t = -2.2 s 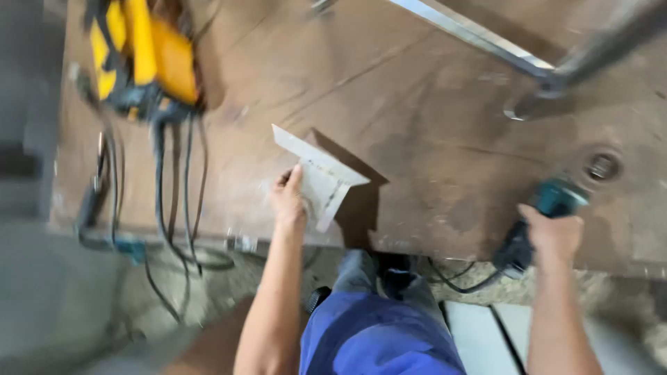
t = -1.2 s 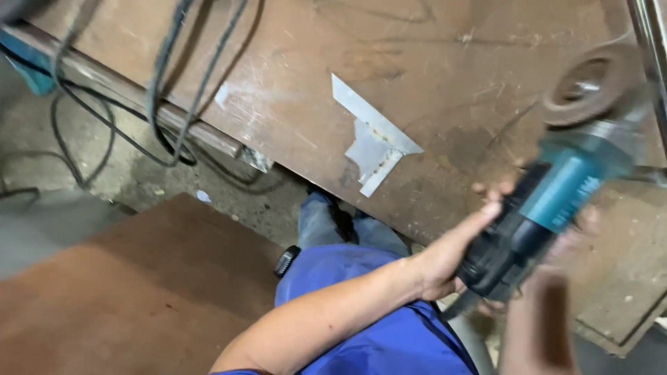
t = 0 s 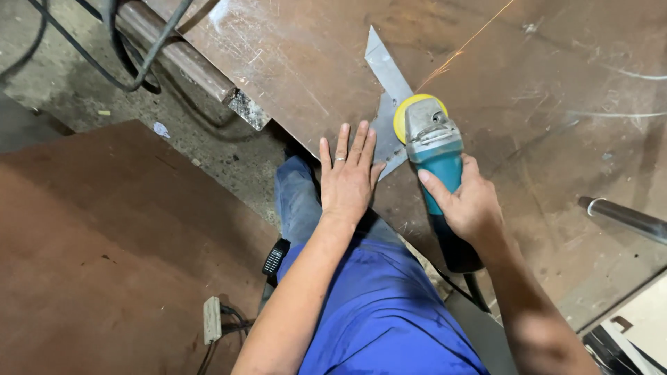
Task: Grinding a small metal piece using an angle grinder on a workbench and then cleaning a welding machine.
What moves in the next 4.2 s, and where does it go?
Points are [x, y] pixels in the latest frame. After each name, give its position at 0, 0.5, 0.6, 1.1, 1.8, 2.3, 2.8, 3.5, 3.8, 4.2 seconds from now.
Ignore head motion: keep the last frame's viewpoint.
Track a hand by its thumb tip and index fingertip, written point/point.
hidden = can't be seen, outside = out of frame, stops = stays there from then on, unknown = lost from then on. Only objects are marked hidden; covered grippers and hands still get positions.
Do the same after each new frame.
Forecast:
gray welded metal piece: [394, 112] [394, 112] [394, 112] [394, 112] [369, 123] [352, 119] [349, 122] [351, 125] stops
teal angle grinder: [442, 175] [449, 180] [445, 176] [436, 175] [472, 216] [422, 199] [401, 206] [414, 204] [421, 200] [414, 190]
right hand: [425, 176]/[455, 161] [428, 181]/[460, 164] [425, 178]/[459, 160] [421, 180]/[456, 163] [460, 215]/[480, 202] [408, 204]/[435, 179] [386, 211]/[414, 177] [392, 214]/[426, 182] [401, 212]/[434, 180] [398, 201]/[433, 171]

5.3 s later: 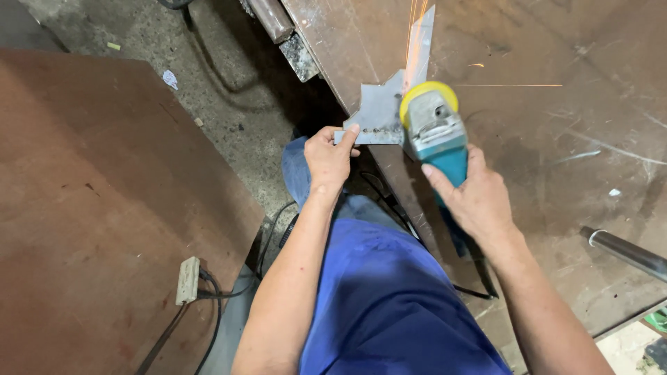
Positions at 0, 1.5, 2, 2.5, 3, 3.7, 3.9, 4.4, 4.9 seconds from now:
gray welded metal piece: [388, 104] [384, 110] [383, 118] [381, 117] [379, 117] [383, 116] stops
teal angle grinder: [446, 167] [472, 190] [439, 180] [440, 173] [436, 166] [449, 161] [461, 158] [445, 146] [452, 152]
left hand: [355, 126]/[351, 133] [336, 127]/[340, 135] [340, 128]/[340, 138] [342, 128]/[341, 139] [342, 128]/[340, 138] [341, 127]/[340, 138] [345, 124]/[345, 132] [347, 119]/[343, 129] [348, 118]/[344, 129]
right hand: [429, 171]/[464, 150] [465, 187]/[489, 169] [426, 179]/[453, 156] [426, 175]/[458, 153] [422, 169]/[456, 143] [432, 163]/[467, 136] [446, 157]/[476, 136] [431, 151]/[461, 124] [439, 150]/[469, 126]

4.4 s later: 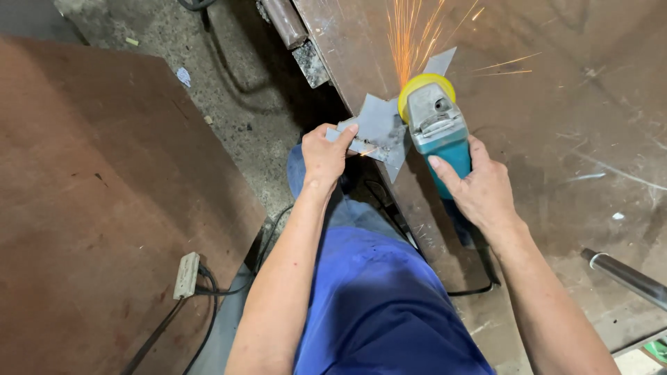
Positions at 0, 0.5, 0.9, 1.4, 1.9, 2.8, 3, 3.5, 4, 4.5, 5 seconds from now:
teal angle grinder: [449, 158] [456, 165] [449, 159] [449, 184] [453, 187] [448, 187] [459, 185] [449, 181] [455, 174] [462, 174] [442, 193]
right hand: [435, 163]/[467, 138] [443, 163]/[474, 141] [435, 162]/[465, 141] [440, 179]/[465, 163] [440, 181]/[468, 166] [438, 181]/[468, 167] [440, 180]/[470, 166] [436, 177]/[467, 161] [439, 172]/[471, 156] [445, 170]/[479, 157] [431, 193]/[464, 172]

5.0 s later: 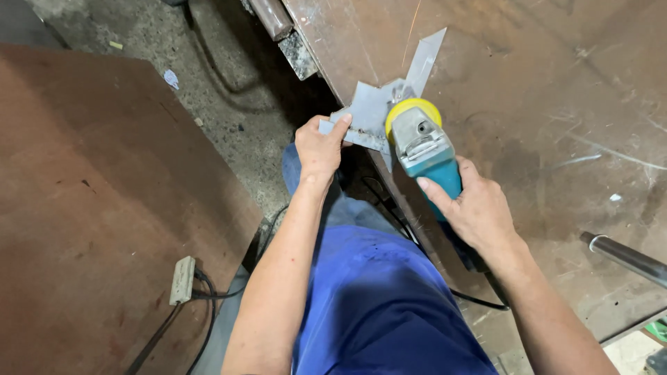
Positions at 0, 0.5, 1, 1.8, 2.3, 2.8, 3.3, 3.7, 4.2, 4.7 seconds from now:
gray welded metal piece: [379, 108] [384, 108] [382, 103] [382, 97] [378, 80] [362, 61] [365, 75] [365, 79] [381, 91] [380, 127]
teal angle grinder: [439, 181] [457, 159] [449, 158] [455, 157] [529, 190] [528, 189] [531, 189] [532, 189] [540, 190] [534, 193]
left hand: [349, 116]/[344, 126] [349, 116]/[344, 126] [349, 103]/[342, 113] [346, 101]/[341, 110] [327, 97]/[325, 103] [301, 77]/[301, 82] [310, 91]/[309, 98] [318, 98]/[314, 106] [354, 138]/[348, 136] [360, 181]/[365, 167]
right hand: [428, 181]/[460, 159] [437, 162]/[470, 143] [435, 155]/[470, 130] [447, 152]/[468, 137] [558, 187]/[503, 174] [555, 196]/[515, 180] [557, 195]/[515, 176] [562, 199]/[519, 177] [564, 202]/[526, 183] [561, 202]/[517, 187]

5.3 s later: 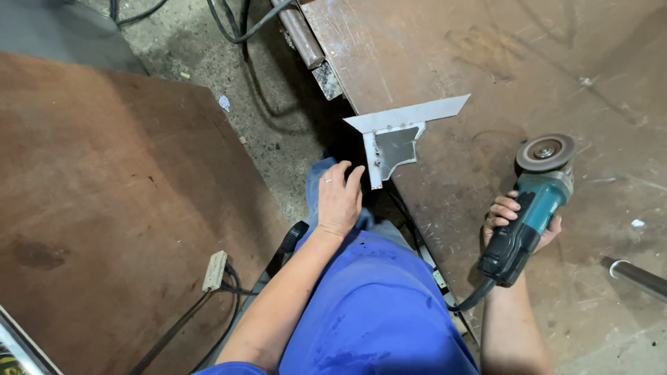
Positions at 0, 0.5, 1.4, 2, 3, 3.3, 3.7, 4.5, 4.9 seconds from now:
gray welded metal piece: [396, 135] [400, 136] [402, 127] [408, 130] [408, 144] stops
teal angle grinder: [534, 208] [536, 209] [529, 208] [546, 222] [541, 227] [525, 222] [465, 195] [458, 188] [461, 184]
left hand: [361, 189]/[367, 168] [377, 188]/[375, 165] [360, 161]/[369, 173] [378, 142]/[378, 162] [379, 158]/[385, 175] [383, 160]/[385, 180] [383, 158]/[373, 171] [392, 158]/[379, 171] [391, 159]/[382, 174]
right hand: [560, 221]/[517, 203] [565, 221]/[519, 205] [556, 221]/[513, 199] [571, 240]/[525, 210] [557, 246]/[520, 207] [533, 232]/[513, 203] [449, 212]/[476, 177] [441, 205]/[468, 167] [442, 203]/[471, 167]

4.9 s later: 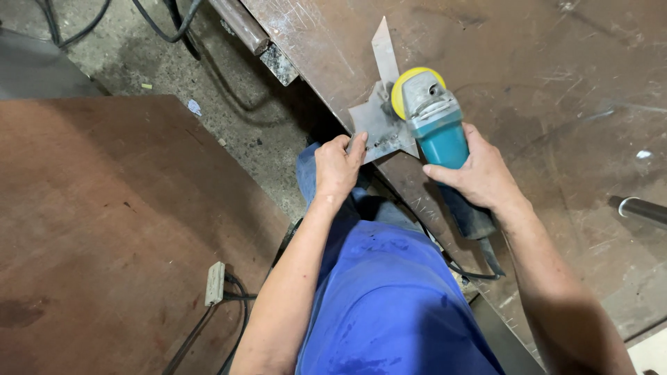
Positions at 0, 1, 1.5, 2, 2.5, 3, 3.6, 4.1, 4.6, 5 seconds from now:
gray welded metal piece: [381, 114] [380, 113] [380, 111] [381, 110] [384, 111] [392, 129] [395, 136] [394, 134] [393, 130] [393, 119]
teal angle grinder: [444, 148] [443, 152] [441, 149] [450, 148] [453, 188] [467, 209] [461, 226] [459, 228] [454, 220] [480, 193]
left hand: [364, 134]/[358, 152] [365, 135]/[356, 151] [366, 134]/[357, 150] [363, 134]/[355, 149] [365, 134]/[354, 151] [377, 158]/[367, 176] [385, 168]/[374, 181] [384, 166]/[374, 178] [383, 167]/[374, 179] [402, 155]/[389, 168]
right hand: [426, 173]/[452, 126] [429, 173]/[454, 125] [428, 170]/[452, 124] [434, 174]/[459, 130] [433, 207]/[461, 165] [448, 225]/[474, 187] [449, 223]/[466, 201] [448, 223]/[460, 205] [448, 221]/[465, 201] [471, 195]/[494, 177]

